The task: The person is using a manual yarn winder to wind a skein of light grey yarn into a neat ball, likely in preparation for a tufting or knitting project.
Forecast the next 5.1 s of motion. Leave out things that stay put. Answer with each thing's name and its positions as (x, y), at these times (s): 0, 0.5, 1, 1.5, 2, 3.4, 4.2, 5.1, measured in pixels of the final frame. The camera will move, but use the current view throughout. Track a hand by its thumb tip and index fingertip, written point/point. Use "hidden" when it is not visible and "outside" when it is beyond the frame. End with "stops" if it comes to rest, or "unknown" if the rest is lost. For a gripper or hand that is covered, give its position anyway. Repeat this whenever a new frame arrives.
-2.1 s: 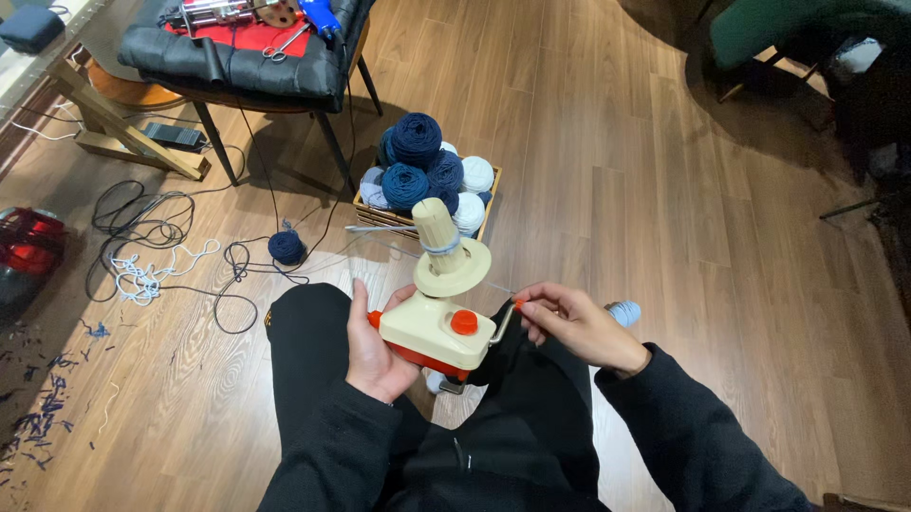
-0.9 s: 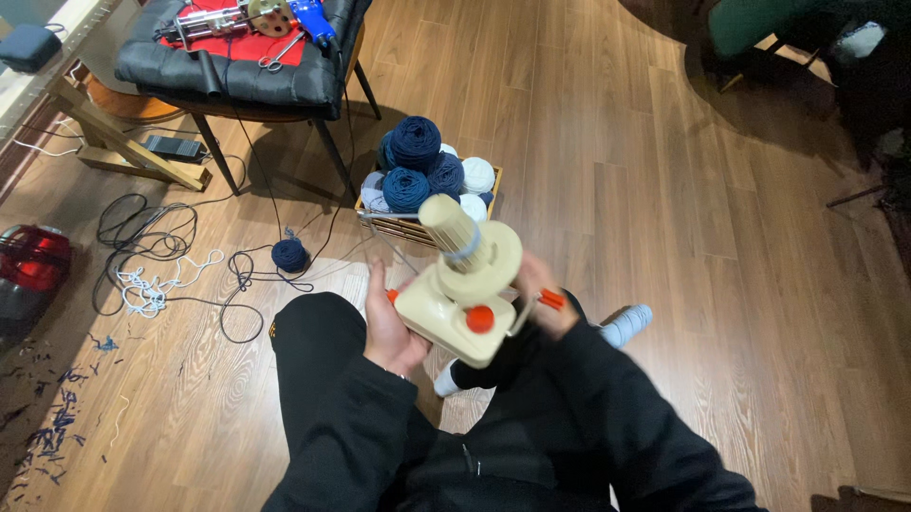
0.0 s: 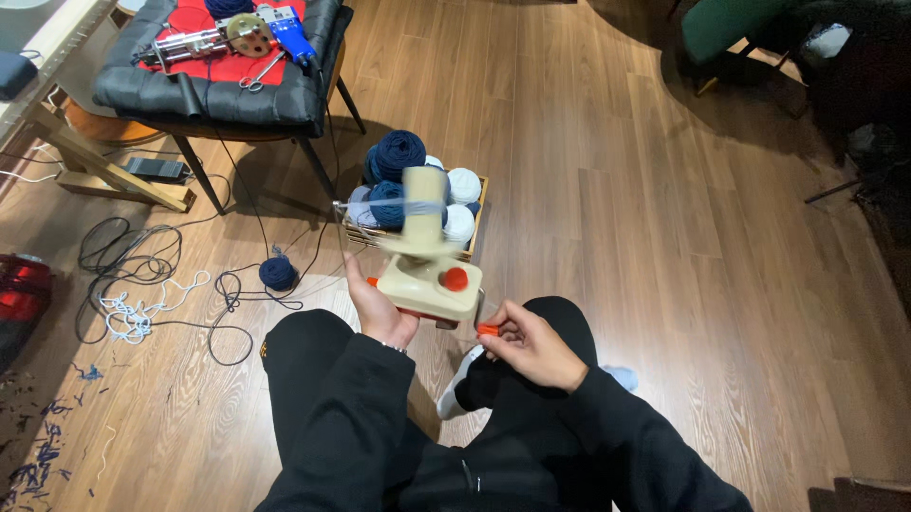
cream and red yarn winder: (430, 282) (433, 291) (442, 300) (436, 295) (428, 295) (438, 284) (465, 307) (480, 306)
light blue-grey yarn skein: (619, 378) hidden hidden hidden hidden (488, 435) (674, 119) outside
left hand: (346, 254)/(402, 250) (357, 273)/(410, 269) (366, 275)/(416, 275) (355, 269)/(408, 269) (352, 275)/(401, 274) (355, 261)/(409, 260) (387, 256)/(440, 261) (409, 264)/(438, 279)
right hand: (483, 339)/(487, 324) (498, 300)/(498, 297) (516, 278)/(519, 270) (498, 321)/(497, 320) (484, 339)/(486, 331) (506, 306)/(497, 293) (521, 349)/(520, 336) (516, 372)/(526, 368)

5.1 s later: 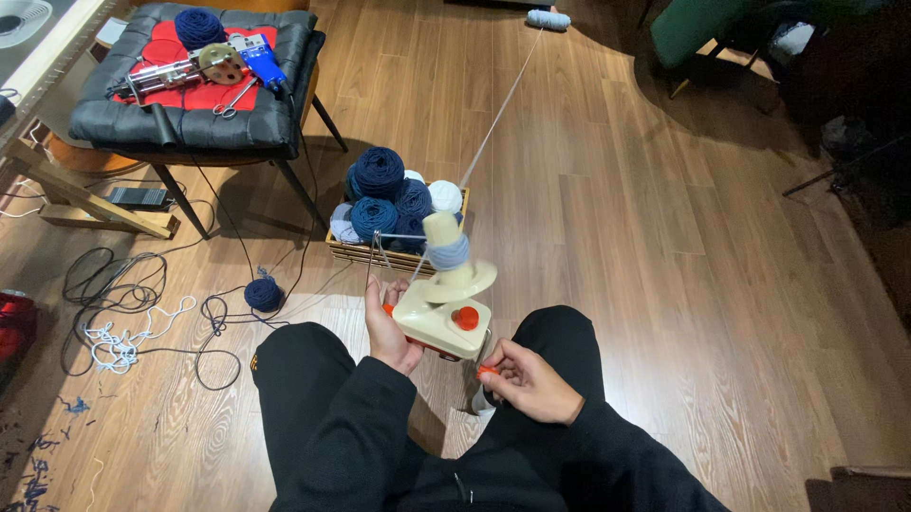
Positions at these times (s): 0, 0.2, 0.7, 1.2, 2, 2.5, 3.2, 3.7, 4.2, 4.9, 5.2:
cream and red yarn winder: (443, 316) (442, 315) (451, 315) (457, 310) (469, 305) (464, 300) (473, 302) (479, 299) (467, 292) (472, 299) (478, 295)
light blue-grey yarn skein: (548, 20) (541, 31) (544, 46) (535, 52) (485, 43) (456, 37) (471, 64) (469, 93) (414, 120) (371, 142) (352, 164)
left hand: (372, 279)/(400, 291) (379, 281)/(408, 283) (438, 305)/(415, 290) (445, 302)/(422, 298) (457, 296)/(434, 294) (449, 292)/(422, 289) (462, 294)/(435, 289) (467, 294)/(441, 287) (451, 284)/(426, 281) (460, 291)/(429, 283) (467, 288)/(433, 281)
right hand: (480, 378)/(490, 373) (494, 356)/(495, 349) (505, 344)/(505, 340) (522, 316)/(524, 307) (541, 279)/(544, 272) (506, 353)/(508, 346) (541, 315)/(540, 309) (547, 288)/(548, 280) (515, 345)/(516, 337) (523, 349)/(523, 341) (523, 348)/(522, 339)

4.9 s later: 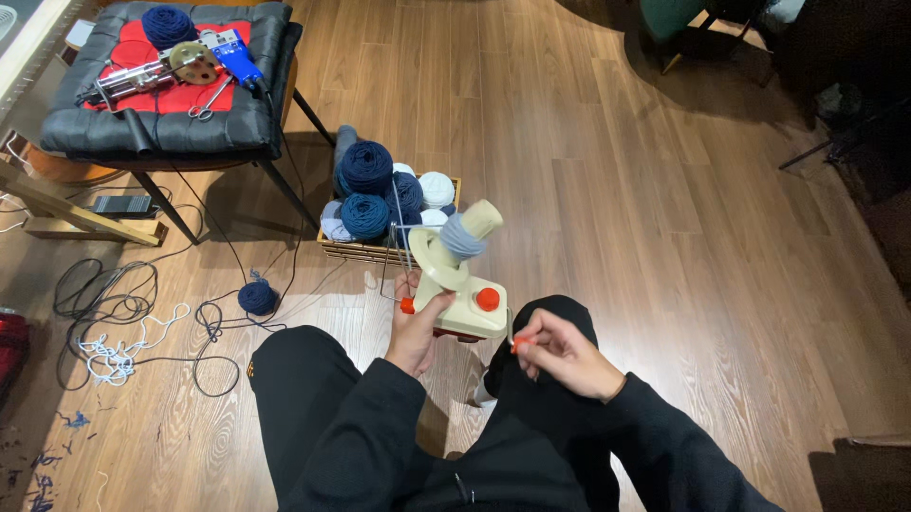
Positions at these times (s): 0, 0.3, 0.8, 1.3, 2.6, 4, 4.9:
cream and red yarn winder: (463, 300) (469, 295) (523, 291) (540, 251) (591, 259) (566, 268) (542, 267)
light blue-grey yarn skein: (346, 141) (328, 165) (344, 146) (431, 131) hidden (519, 184) (471, 289)
left hand: (450, 291)/(418, 284) (457, 288)/(422, 283) (513, 280)/(475, 267) (536, 236)/(499, 230) (587, 242)/(548, 231) (557, 259)/(523, 246) (529, 254)/(500, 247)
right hand: (517, 350)/(517, 341) (518, 348)/(516, 338) (577, 286)/(579, 276) (600, 304)/(605, 292) (639, 287)/(642, 282) (632, 296)/(635, 292) (589, 324)/(592, 316)

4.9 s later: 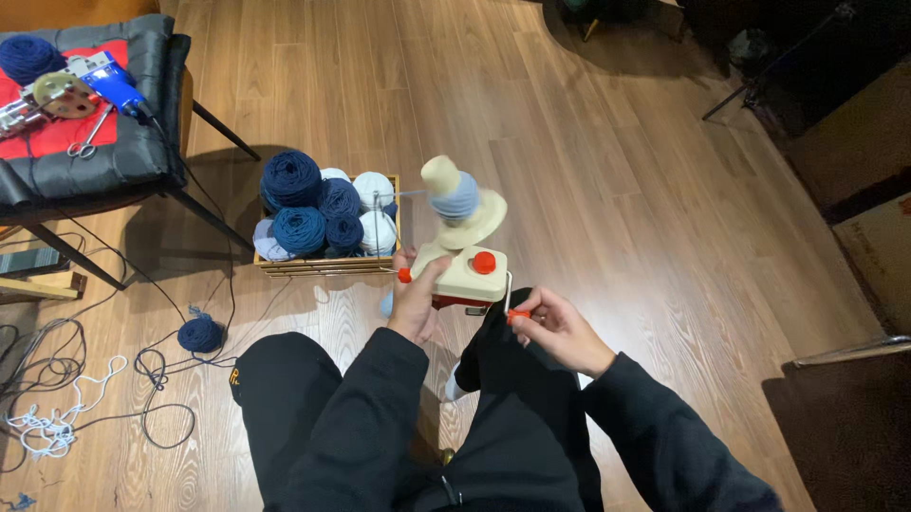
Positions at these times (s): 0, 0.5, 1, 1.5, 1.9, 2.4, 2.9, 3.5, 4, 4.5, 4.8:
cream and red yarn winder: (460, 269) (460, 277) (452, 275) (436, 276) (443, 289) (432, 285) (418, 283) (416, 280) (425, 280) (410, 290) (414, 291)
light blue-grey yarn skein: (389, 304) (380, 286) (405, 255) (353, 295) (364, 331) (388, 341) (411, 350) (389, 361) (401, 363) (404, 353) (406, 347)
left hand: (445, 257)/(417, 253) (449, 267)/(418, 262) (437, 267)/(409, 262) (423, 265)/(391, 263) (435, 280)/(401, 277) (419, 279)/(390, 277) (407, 273)/(374, 273) (404, 269)/(375, 268) (412, 272)/(383, 271) (398, 280)/(369, 281) (402, 282)/(375, 280)
right hand: (513, 320)/(516, 310) (536, 255)/(537, 249) (515, 275)/(517, 262) (495, 327)/(496, 314) (519, 254)/(518, 245) (494, 288)/(495, 279) (478, 328)/(476, 319) (480, 310)/(480, 297) (498, 246)/(499, 236) (466, 314)/(468, 309) (484, 252)/(484, 246)

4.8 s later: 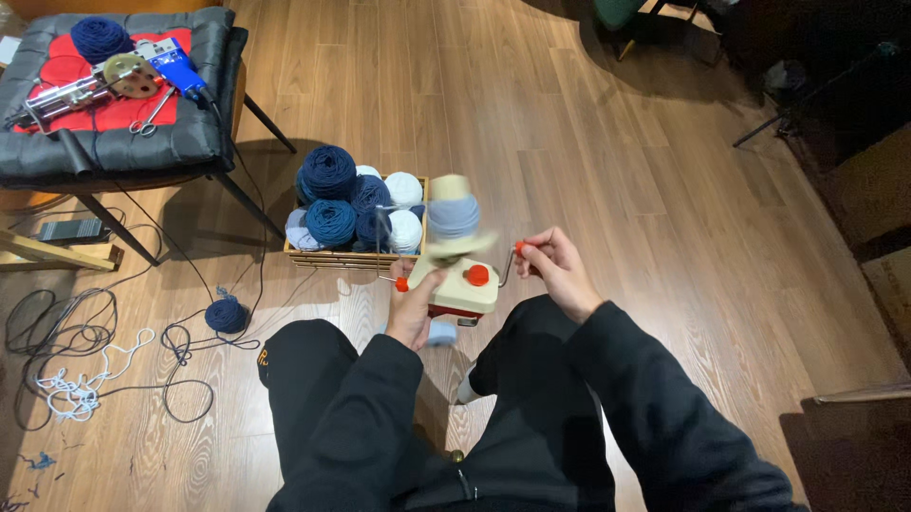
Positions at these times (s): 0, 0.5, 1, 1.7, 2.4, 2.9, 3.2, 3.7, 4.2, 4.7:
light blue-grey yarn skein: (441, 333) (424, 377) (426, 358) (442, 360) (439, 351) (450, 346) (434, 328) (364, 287) (368, 325) (399, 338)
left hand: (442, 271)/(415, 267) (446, 274)/(420, 271) (428, 264)/(402, 264) (444, 271)/(409, 271) (448, 271)/(419, 272) (437, 271)/(408, 272) (443, 271)/(415, 272) (427, 273)/(398, 275) stops
right hand: (525, 248)/(525, 242) (517, 277)/(519, 273) (498, 322)/(498, 313) (503, 328)/(502, 318) (499, 325)/(498, 320) (516, 292)/(514, 284) (506, 300)/(505, 292) (501, 327)/(497, 317) (521, 258)/(520, 247) (498, 315)/(495, 309)

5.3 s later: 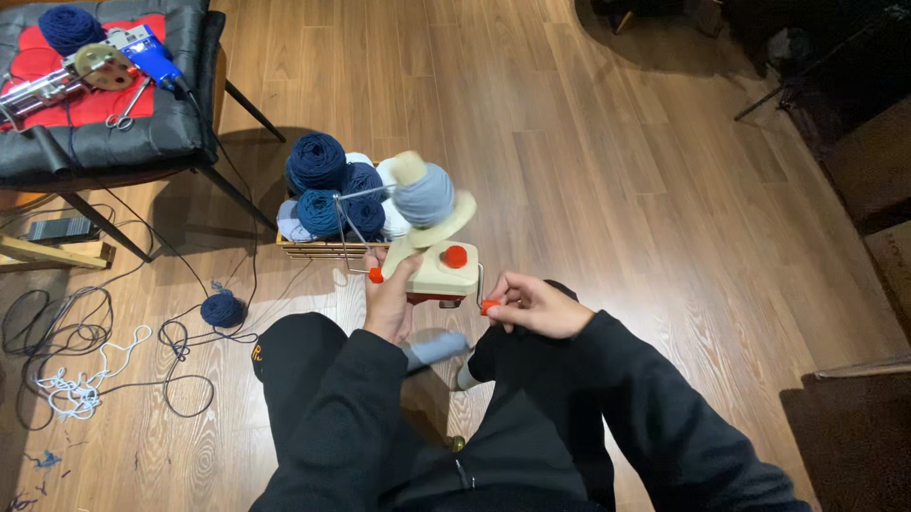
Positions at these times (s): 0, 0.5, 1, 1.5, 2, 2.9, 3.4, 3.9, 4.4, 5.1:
cream and red yarn winder: (431, 265) (443, 266) (446, 269) (435, 266) (439, 265) (432, 267) (445, 266) (450, 265) (438, 263) (442, 267)
light blue-grey yarn skein: (434, 350) (425, 384) (449, 354) (434, 360) hidden hidden hidden hidden (429, 341) (428, 328)
left hand: (418, 256)/(388, 259) (437, 254)/(400, 253) (438, 263)/(400, 265) (420, 257)/(392, 260) (426, 256)/(396, 258) (422, 261)/(388, 261) (431, 260)/(402, 259) (436, 256)/(404, 256) (429, 255)/(397, 259) (429, 260)/(399, 261)
right hand: (489, 314)/(487, 303) (522, 238)/(518, 237) (503, 251)/(504, 243) (491, 313)/(490, 304) (513, 253)/(512, 248) (495, 302)/(492, 294) (512, 232)/(513, 227) (503, 292)/(504, 285) (499, 302)/(501, 290) (502, 285)/(507, 272)

